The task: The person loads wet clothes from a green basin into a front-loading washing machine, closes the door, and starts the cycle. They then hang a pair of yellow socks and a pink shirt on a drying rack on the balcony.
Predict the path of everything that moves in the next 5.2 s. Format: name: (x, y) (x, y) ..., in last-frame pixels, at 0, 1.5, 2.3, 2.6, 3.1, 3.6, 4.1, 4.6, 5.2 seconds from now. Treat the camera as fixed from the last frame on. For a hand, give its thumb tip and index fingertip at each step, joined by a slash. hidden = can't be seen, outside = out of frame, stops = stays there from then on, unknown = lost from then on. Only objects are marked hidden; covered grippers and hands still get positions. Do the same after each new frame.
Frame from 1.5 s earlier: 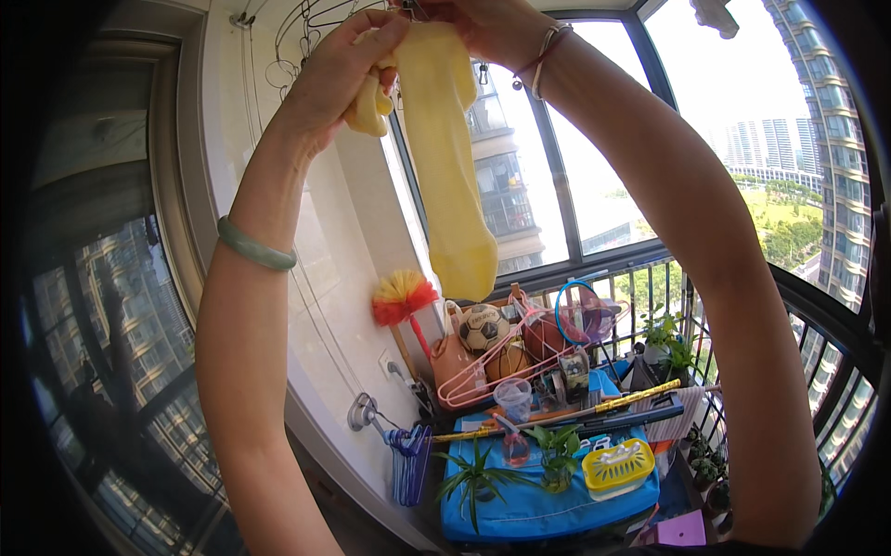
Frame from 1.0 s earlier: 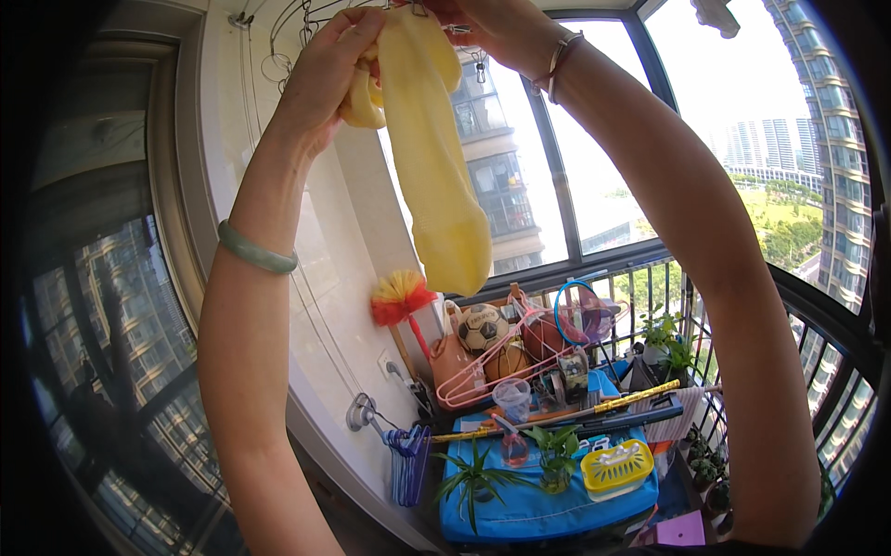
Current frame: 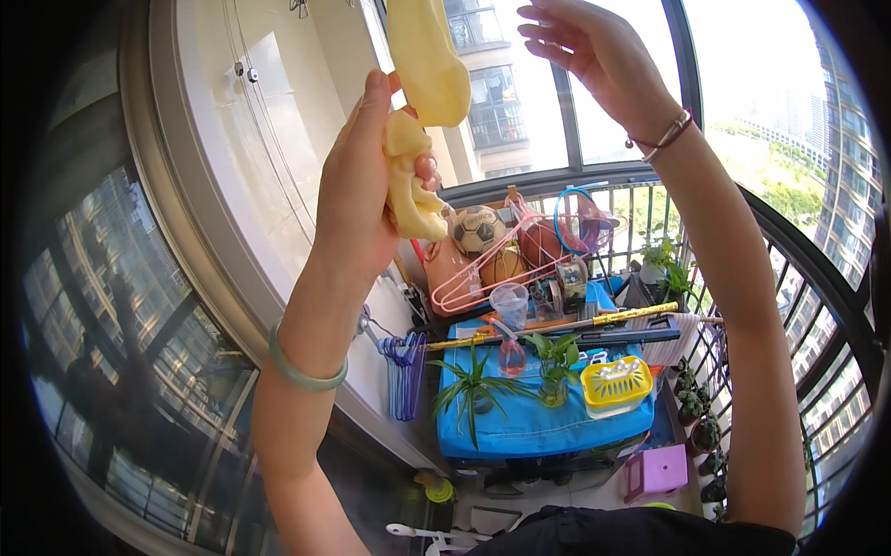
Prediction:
yellow sock: (411, 181) (518, 268) (505, 300) (554, 251) (564, 268) (556, 270) (595, 216) (579, 193) (592, 138)
left hand: (382, 85)/(425, 99) (455, 219)/(458, 242) (496, 248)/(521, 247) (509, 240)/(498, 241) (539, 208)/(541, 217) (526, 151)/(531, 134) (556, 156)/(549, 136) (582, 95)/(562, 70) (544, 35)/(550, 45)
right hand: (549, 3)/(520, 11) (519, 219)/(514, 230) (519, 285)/(521, 260) (549, 201)/(552, 213) (549, 191)/(554, 193) (556, 229)/(579, 191) (604, 158)/(611, 157) (619, 83)/(598, 88) (572, 19)/(563, 43)

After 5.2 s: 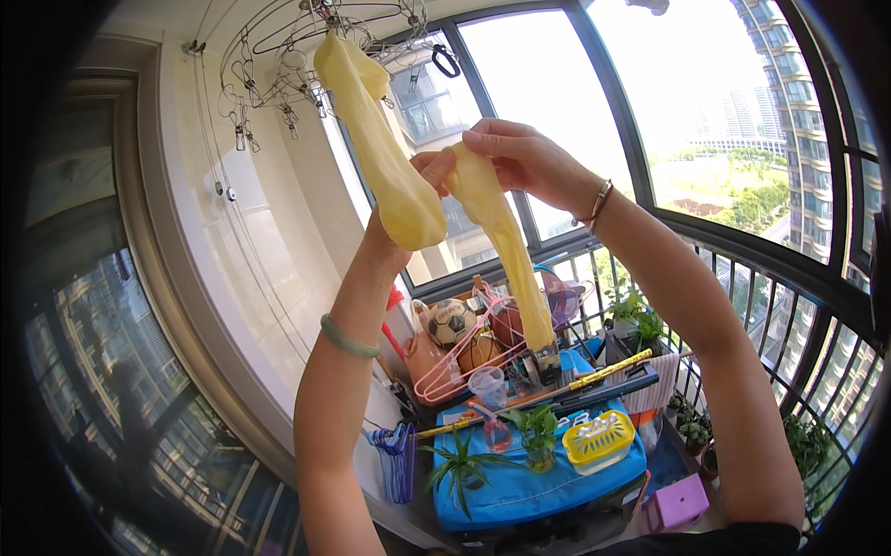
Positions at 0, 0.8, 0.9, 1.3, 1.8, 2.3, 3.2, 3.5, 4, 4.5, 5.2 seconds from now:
yellow sock: (504, 239) (346, 226) (328, 223) (302, 221) (322, 210) (332, 196) (361, 183) (360, 191) (378, 187) (389, 182) (437, 210)
left hand: (449, 159)/(458, 163) (310, 137)/(320, 142) (287, 132)/(297, 135) (246, 128)/(256, 132) (262, 113)/(274, 115) (276, 96)/(280, 101) (277, 81)/(290, 82) (281, 86)/(294, 88) (349, 164)/(362, 169) (335, 201)/(362, 200) (420, 239)/(422, 232)
right hand: (470, 137)/(469, 159) (342, 109)/(335, 120) (318, 91)/(310, 102) (235, 68)/(244, 89) (262, 43)/(267, 64) (278, 37)/(289, 60) (322, 80)/(334, 104) (361, 63)/(354, 86) (372, 154)/(381, 156) (389, 178)/(411, 179) (451, 201)/(455, 195)

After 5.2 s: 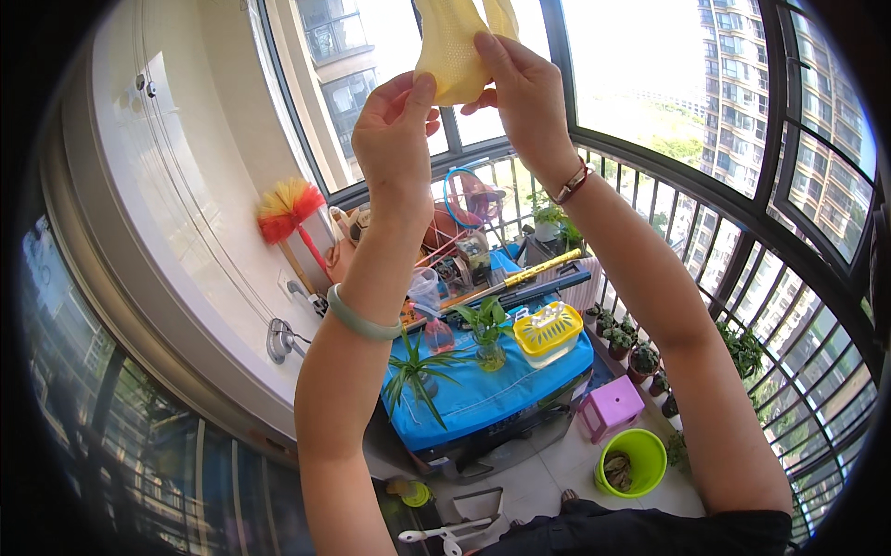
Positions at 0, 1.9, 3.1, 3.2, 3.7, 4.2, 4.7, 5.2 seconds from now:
green plastic basin: (631, 463) (631, 463) (629, 464) (629, 469) (642, 519) (647, 534) stops
pink garment: (618, 471) (618, 471) (618, 471) (618, 471) (618, 471) (636, 524) (643, 531) (658, 540)
left hand: (433, 76)/(422, 78) outside (612, 505)/(612, 504) (610, 509)/(610, 509) (620, 532)/(616, 534) (633, 542)/(625, 547) (628, 530)/(629, 540) (647, 546)/(652, 546)
right hand: (481, 40)/(463, 46) outside (631, 503)/(630, 495) (631, 508)/(629, 504) outside/(644, 553) (632, 529)/(650, 523) (634, 549)/(643, 541) (664, 543)/(662, 535)

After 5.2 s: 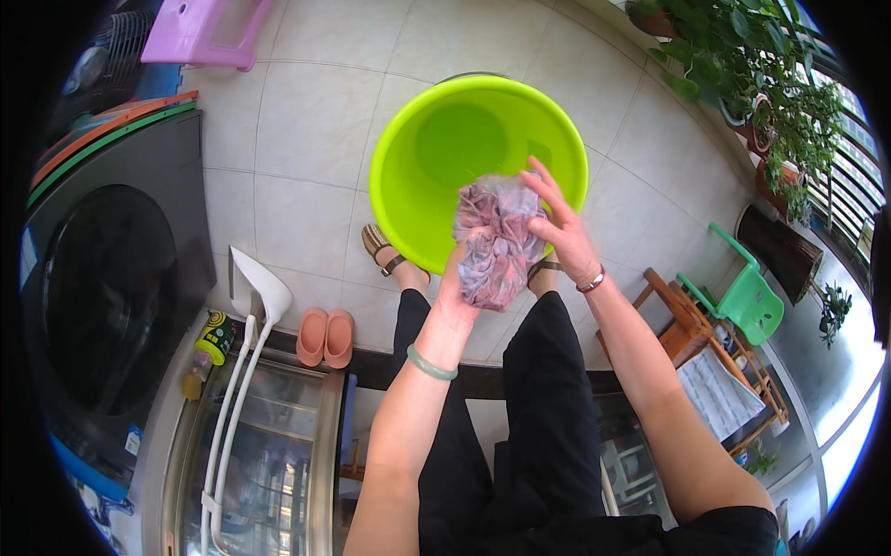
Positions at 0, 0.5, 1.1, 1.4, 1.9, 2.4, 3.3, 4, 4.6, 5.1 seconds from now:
pink garment: (497, 240) (512, 258) (503, 227) (524, 258) (500, 268) (504, 276) (514, 258) (435, 394) hidden hidden
left hand: (490, 227)/(508, 218) (521, 235)/(475, 182) (513, 215)/(496, 206) (542, 277)/(557, 264) (543, 336)/(541, 332) (545, 336)/(537, 333) (520, 251)/(516, 231) (290, 273)/(343, 250) unknown
right hand: (529, 229)/(519, 182) (509, 210)/(512, 187) (530, 197)/(515, 194) (502, 210)/(473, 216) (454, 236)/(470, 254) (453, 255)/(472, 267) (514, 185)/(494, 204) (636, 364)/(610, 298) unknown

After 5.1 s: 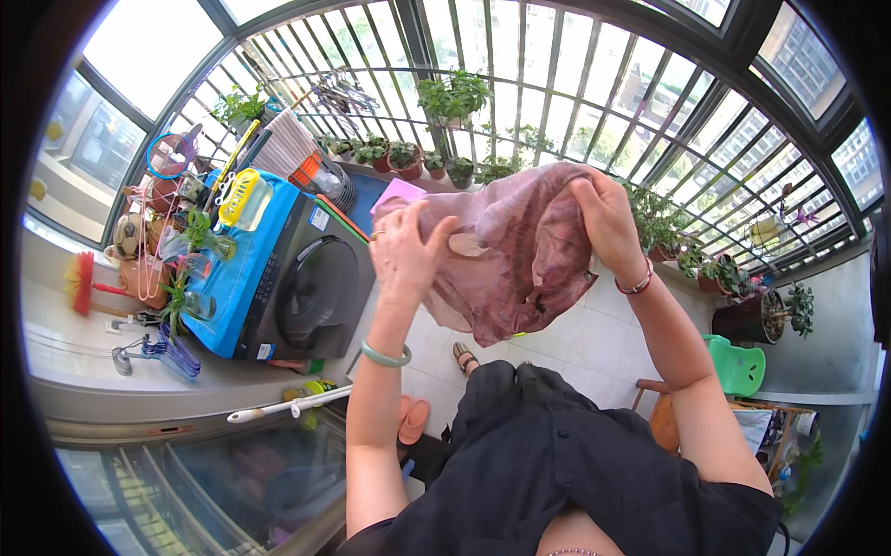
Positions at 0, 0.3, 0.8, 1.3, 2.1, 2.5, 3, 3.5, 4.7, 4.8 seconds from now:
pink garment: (504, 253) (530, 234) (518, 240) (488, 285) (371, 249) (355, 222) (336, 195) (339, 141) (332, 136) (331, 135)
left hand: (451, 225)/(421, 204) (479, 222)/(468, 200) (518, 226)/(512, 184) (422, 215)/(423, 186) (302, 247)/(308, 222) (313, 242)/(316, 218) (337, 192)/(334, 172) (337, 152)/(343, 149) (335, 136)/(322, 131) (336, 132)/(322, 129)
right hand: (569, 177)/(550, 179) (556, 164)/(544, 155) (546, 162)/(543, 153) (546, 218)/(538, 203) (417, 190)/(403, 177) (397, 201)/(382, 182) (337, 176)/(324, 172) (342, 109)/(341, 111) (322, 115)/(323, 105) (331, 110)/(332, 101)

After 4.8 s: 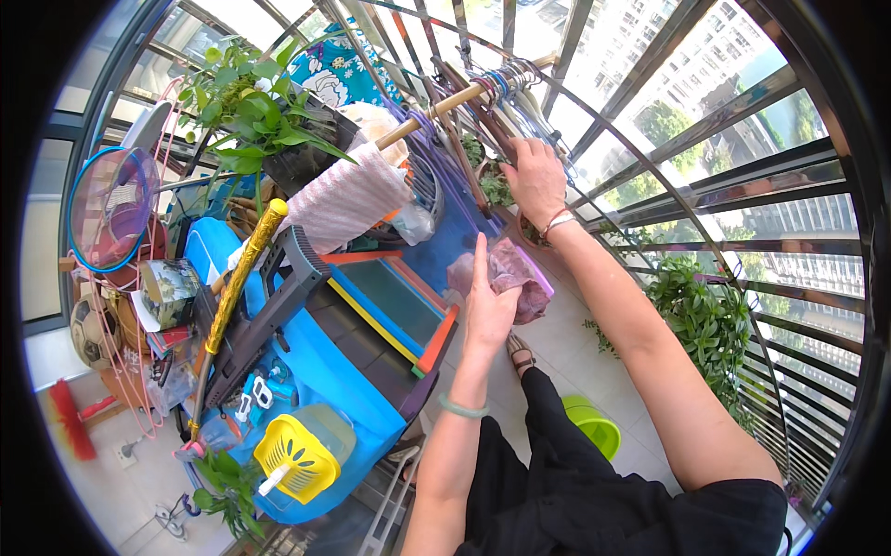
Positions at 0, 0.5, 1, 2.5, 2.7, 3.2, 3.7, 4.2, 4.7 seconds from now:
pink garment: (501, 279) (514, 285) (504, 283) (504, 299) (505, 302) (506, 328) (519, 371) (517, 355) (521, 364)
thin metal clothes hanger: hidden hidden (504, 134) (488, 133) (491, 142) (520, 204) (522, 214) (539, 236) (561, 297)
left hand: (515, 283)/(481, 235) (522, 288)/(491, 238) (522, 287)/(495, 238) (519, 309)/(500, 261) (519, 311)/(499, 264) (525, 340)/(508, 293) (519, 372)/(510, 330) (525, 373)/(516, 327) (534, 367)/(521, 321)
right hand: (504, 166)/(512, 144) (483, 183)/(482, 163) (503, 146)/(507, 142) (497, 149)/(487, 127) (499, 164)/(492, 139) (527, 236)/(526, 210) (536, 236)/(534, 209) (558, 258)/(556, 231) (576, 301)/(578, 277)

